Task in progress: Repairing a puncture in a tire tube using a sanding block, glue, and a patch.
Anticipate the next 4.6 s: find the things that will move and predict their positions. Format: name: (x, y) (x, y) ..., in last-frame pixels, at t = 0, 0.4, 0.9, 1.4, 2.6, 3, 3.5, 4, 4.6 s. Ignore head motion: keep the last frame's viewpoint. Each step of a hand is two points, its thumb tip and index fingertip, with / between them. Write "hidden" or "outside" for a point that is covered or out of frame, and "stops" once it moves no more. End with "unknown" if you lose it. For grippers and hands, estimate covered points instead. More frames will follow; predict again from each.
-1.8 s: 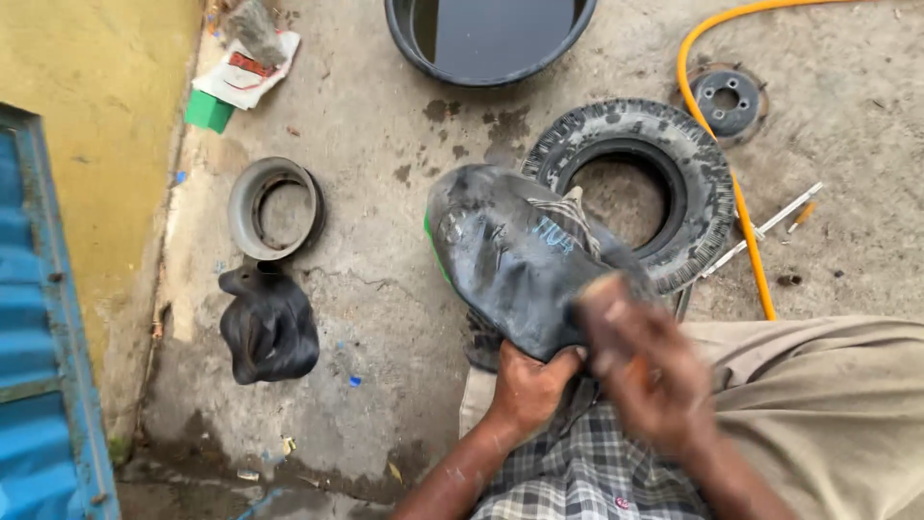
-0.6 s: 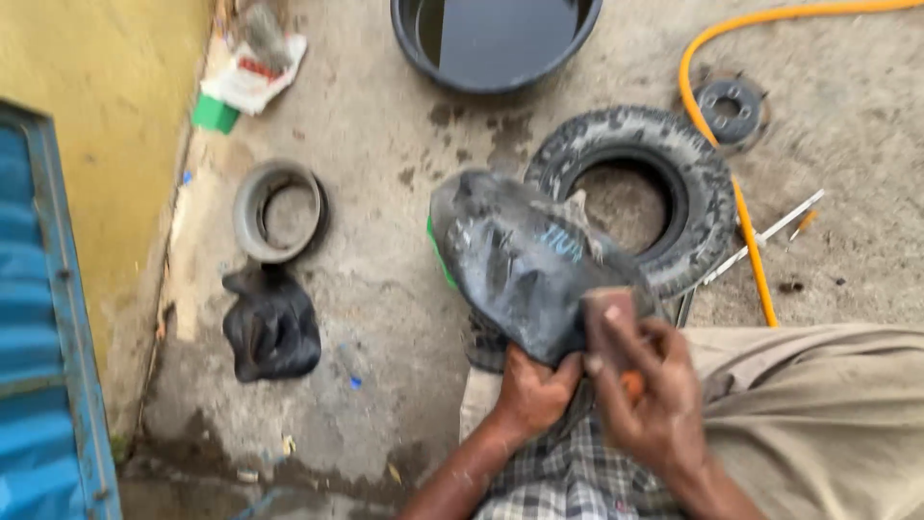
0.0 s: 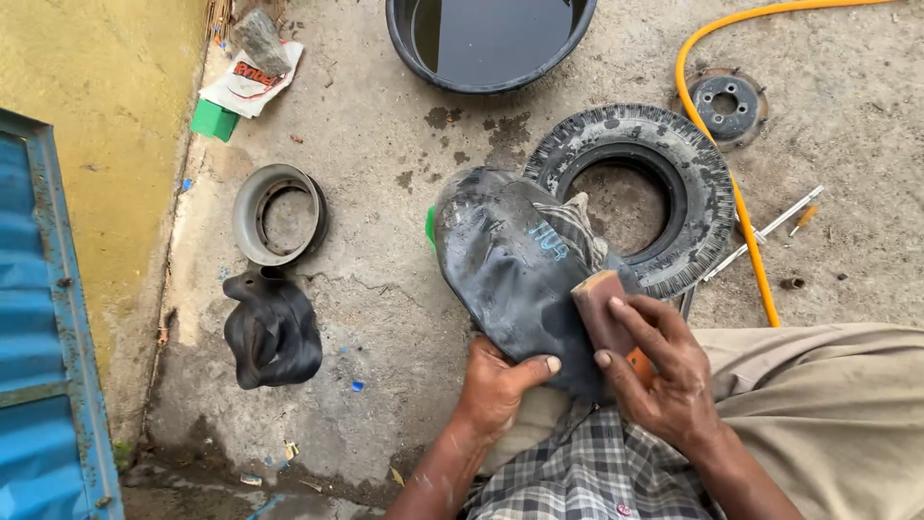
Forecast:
sanding block with orange handle: (611, 321) (630, 257) (622, 280) (580, 342) (614, 263) (626, 261) (564, 325) (575, 245) (798, 204)
left hand: (553, 361)/(552, 329) (553, 360)/(551, 319) (539, 360)/(542, 328) (539, 365)/(539, 328) (539, 362)/(535, 318) (540, 360)/(534, 316) (535, 359)/(535, 324) (543, 362)/(542, 324) (495, 347)/(498, 310)
right hand: (601, 359)/(612, 304) (598, 267)/(620, 217) (605, 295)/(624, 249) (582, 377)/(581, 330) (585, 291)/(605, 241) (597, 283)/(622, 234) (568, 348)/(578, 297) (557, 287)/(568, 236) (784, 201)/(831, 177)

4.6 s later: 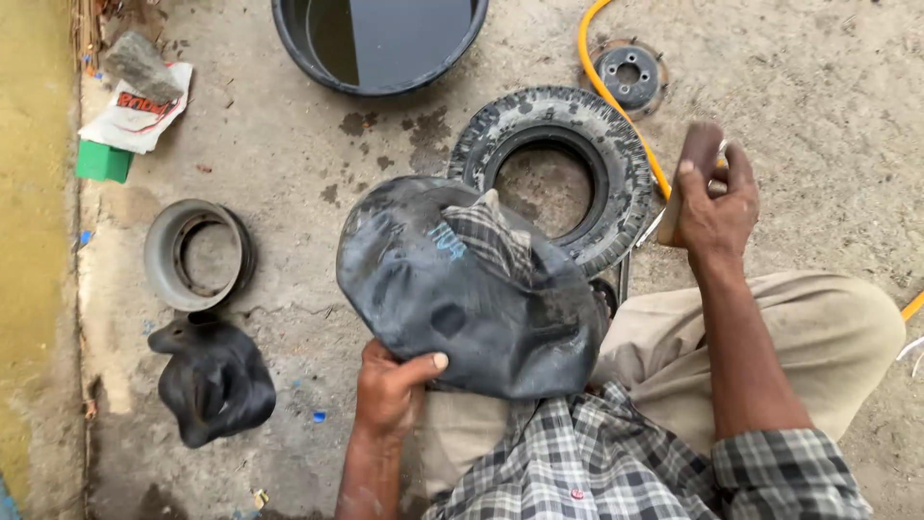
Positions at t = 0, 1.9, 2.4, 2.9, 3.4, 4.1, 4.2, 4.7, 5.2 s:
black rubber inner tube with blue lettering: (465, 289) (445, 272) stops
sanding block with orange handle: (697, 166) (581, 237) stops
yellow glue tube: hidden hidden (386, 315) (391, 310) (391, 310) (380, 337) (378, 342) (367, 370) (414, 400)
small white glue cap: hidden hidden (380, 307) hidden hidden hidden hidden (332, 343) (358, 381)
small black and blue tire patch: hidden hidden hidden hidden hidden hidden hidden (356, 338) (410, 380)
left hand: (437, 359)/(435, 320) (382, 328)/(370, 323) (394, 322)/(377, 318) (396, 325)/(384, 309) (391, 326)/(385, 306) (391, 323)/(393, 306) (392, 322)/(392, 307) (365, 343)/(349, 330) (400, 388)/(381, 352)

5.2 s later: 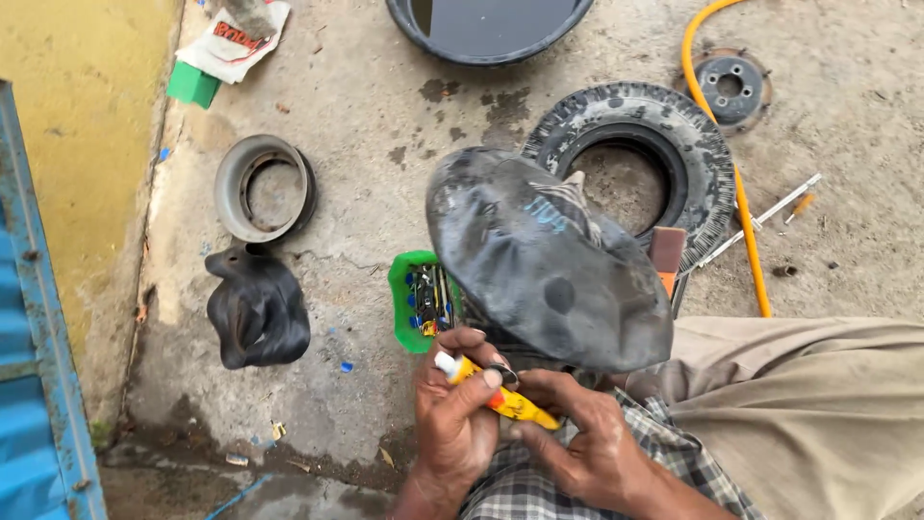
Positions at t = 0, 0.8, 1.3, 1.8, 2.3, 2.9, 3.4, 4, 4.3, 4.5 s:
yellow glue tube: (501, 396) (740, 401) (645, 391) (648, 353) (648, 331) (643, 330) (640, 325) (640, 320) stops
small white glue cap: (445, 363) (674, 387) (564, 389) (568, 370) (566, 351) (562, 348) (558, 342) (563, 333) stops
small black and blue tire patch: (501, 374) (447, 425) (513, 414) hidden hidden hidden hidden hidden hidden hidden
left hand: (490, 381)/(474, 339) (457, 384)/(471, 372) (568, 404)/(562, 370) (574, 377)/(566, 359) (565, 369)/(555, 331) (564, 361)/(558, 336) (564, 351)/(557, 328) (561, 343)/(561, 321) stops
right hand: (519, 436)/(520, 379) (774, 420)/(766, 388) (674, 408)/(666, 365) (693, 350)/(690, 288) (694, 327)/(693, 267) (671, 332)/(685, 268) (670, 325)/(678, 264) (671, 318)/(677, 262) stops

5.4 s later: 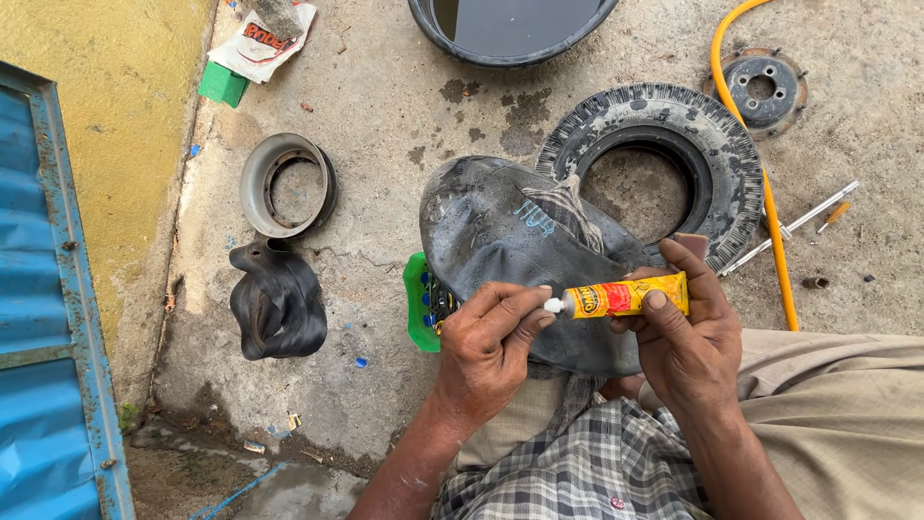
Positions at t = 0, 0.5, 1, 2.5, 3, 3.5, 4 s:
yellow glue tube: (625, 298) (643, 287) (631, 280) (623, 277) stops
small white glue cap: (553, 305) (540, 299) (528, 301) stops
left hand: (549, 316)/(552, 291) (540, 310)/(537, 284) (529, 309)/(525, 287) stops
right hand: (660, 296)/(665, 247) (672, 285)/(688, 236) (654, 275)/(685, 216) (668, 268)/(679, 214) (659, 269)/(672, 228) (693, 251)/(671, 240) (694, 253)/(677, 244)

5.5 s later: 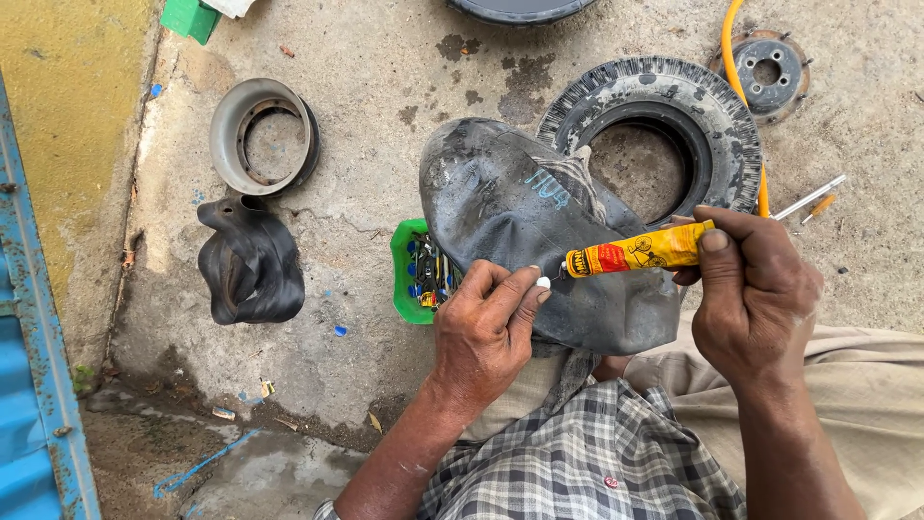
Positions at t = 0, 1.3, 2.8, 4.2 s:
yellow glue tube: (638, 253) (762, 254) (678, 286) (618, 288)
small white glue cap: (543, 282) (542, 284) (573, 305) (526, 311)
left hand: (545, 292)/(538, 272) (542, 291)/(540, 269) (566, 304)/(567, 316) (558, 336)/(541, 270)
right hand: (711, 230)/(697, 220) (889, 223)/(850, 209) (781, 269)/(753, 252) (710, 261)/(679, 243)

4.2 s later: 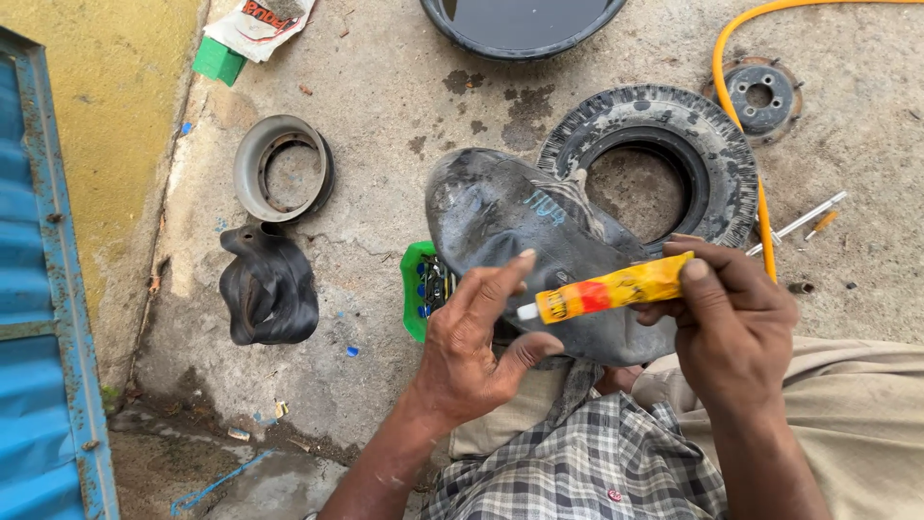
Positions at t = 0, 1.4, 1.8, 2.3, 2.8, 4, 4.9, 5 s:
black rubber inner tube with blue lettering: (544, 251) (534, 242) stops
yellow glue tube: (612, 290) (440, 272) stops
left hand: (554, 331)/(539, 271) (479, 292)/(493, 328) stops
right hand: (695, 264)/(668, 248) (563, 316)/(559, 267) (544, 333)/(545, 279) (537, 345)/(540, 286) (538, 345)/(540, 285) (548, 337)/(548, 285) (531, 339)/(534, 281) (532, 339)/(536, 283)

